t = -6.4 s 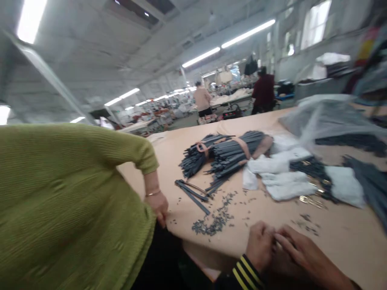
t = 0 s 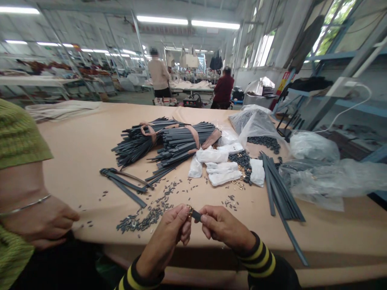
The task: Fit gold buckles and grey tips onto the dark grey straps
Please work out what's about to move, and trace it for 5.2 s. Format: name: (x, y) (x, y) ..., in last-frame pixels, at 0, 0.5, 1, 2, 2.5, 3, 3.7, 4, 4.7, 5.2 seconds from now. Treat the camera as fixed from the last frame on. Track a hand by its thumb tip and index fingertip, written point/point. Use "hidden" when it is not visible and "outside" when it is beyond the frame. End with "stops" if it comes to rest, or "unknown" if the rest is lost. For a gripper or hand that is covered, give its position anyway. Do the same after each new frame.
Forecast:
dark grey strap: (198, 216) (193, 216) (190, 222) hidden hidden (184, 235) (212, 240) (209, 239) (210, 236) (208, 249)
gold buckle: (190, 212) (195, 220) (186, 220) hidden hidden hidden (212, 240) (211, 240) (210, 238) (208, 237)
left hand: (190, 207)/(187, 223) (196, 215)/(196, 227) (188, 215)/(189, 221) (35, 234)/(91, 213) unknown
right hand: (200, 216)/(198, 225) (201, 223)/(193, 219) (197, 224)/(187, 222) unknown

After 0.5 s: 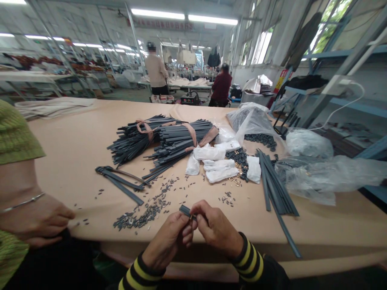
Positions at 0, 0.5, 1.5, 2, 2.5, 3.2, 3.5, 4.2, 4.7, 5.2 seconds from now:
dark grey strap: (189, 213) (186, 219) hidden hidden (180, 231) (208, 235) (205, 235) (206, 233) (204, 245) (223, 229)
gold buckle: (191, 217) (182, 217) hidden hidden hidden (208, 235) (207, 236) (206, 234) (204, 233) (209, 221)
left hand: (192, 212)/(192, 224) (184, 212)/(185, 218) (26, 234)/(85, 212) unknown

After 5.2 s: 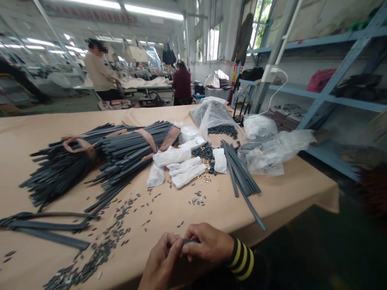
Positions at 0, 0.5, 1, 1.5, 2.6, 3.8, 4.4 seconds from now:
dark grey strap: (192, 241) (214, 228) (195, 213) (184, 207) (184, 211) (182, 212) (182, 217)
gold buckle: (175, 239) (180, 225) (167, 234) (151, 245) (153, 251) (155, 252) (154, 248)
small grey strap loop: hidden hidden (201, 183) (175, 231) (171, 236) (169, 239) (165, 248)
left hand: (184, 241)/(181, 254) (183, 225)/(182, 237) (156, 228)/(156, 234) (161, 240)/(161, 244) (162, 243)/(161, 249) (162, 249)/(161, 253) (160, 250)/(164, 243)
right hand: (182, 252)/(185, 252) (195, 207)/(200, 203) (201, 187)/(199, 187) (175, 229)/(175, 230) (170, 243)/(178, 233) (172, 243)/(173, 238) (167, 253)/(170, 249)

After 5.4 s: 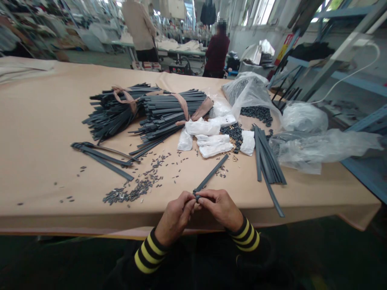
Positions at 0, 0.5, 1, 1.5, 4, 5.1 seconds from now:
dark grey strap: (210, 176) (212, 179) (214, 177) (218, 181) (187, 210) (171, 188)
left hand: (194, 202)/(196, 205) (197, 212)/(201, 197) (194, 199)/(195, 194) (193, 198)/(195, 197) (195, 210)/(196, 215) unknown
right hand: (199, 201)/(193, 201) (199, 213)/(199, 211) (195, 200)/(197, 202) (194, 199)/(195, 195) (196, 215)/(201, 223) (171, 197)/(177, 203)

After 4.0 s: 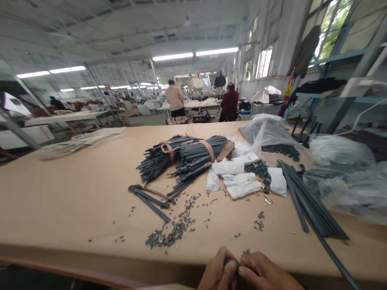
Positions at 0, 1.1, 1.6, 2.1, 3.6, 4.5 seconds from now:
dark grey strap: (230, 263) (206, 244) hidden hidden (150, 195) (150, 195)
dark grey strap: hidden hidden hidden (299, 192) (231, 252) (230, 252)
right hand: (239, 272)/(245, 288) (210, 243)/(216, 253) (271, 195)/(269, 198) (294, 188)/(294, 191) (260, 255)/(249, 275) (246, 274)/(243, 284)

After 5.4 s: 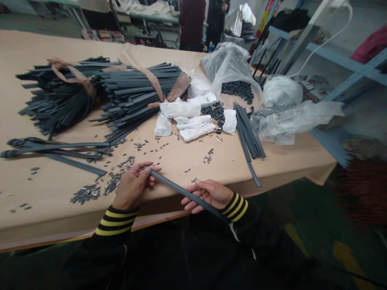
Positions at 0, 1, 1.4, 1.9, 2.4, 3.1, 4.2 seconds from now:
dark grey strap: (187, 194) (178, 186) (177, 184) (178, 185) (174, 179) (180, 183) (199, 205)
left hand: (154, 168)/(154, 164) (145, 158)/(144, 155) (143, 156)/(143, 153) (143, 156)/(143, 153) (141, 159)/(141, 156) (143, 157)/(141, 156) (181, 169)/(177, 171)
right hand: (195, 182)/(184, 193) (200, 203)/(192, 200) (201, 203)/(193, 198) (201, 201)/(194, 195) (198, 194)/(195, 201) (199, 190)/(194, 197) (185, 187)/(180, 186)

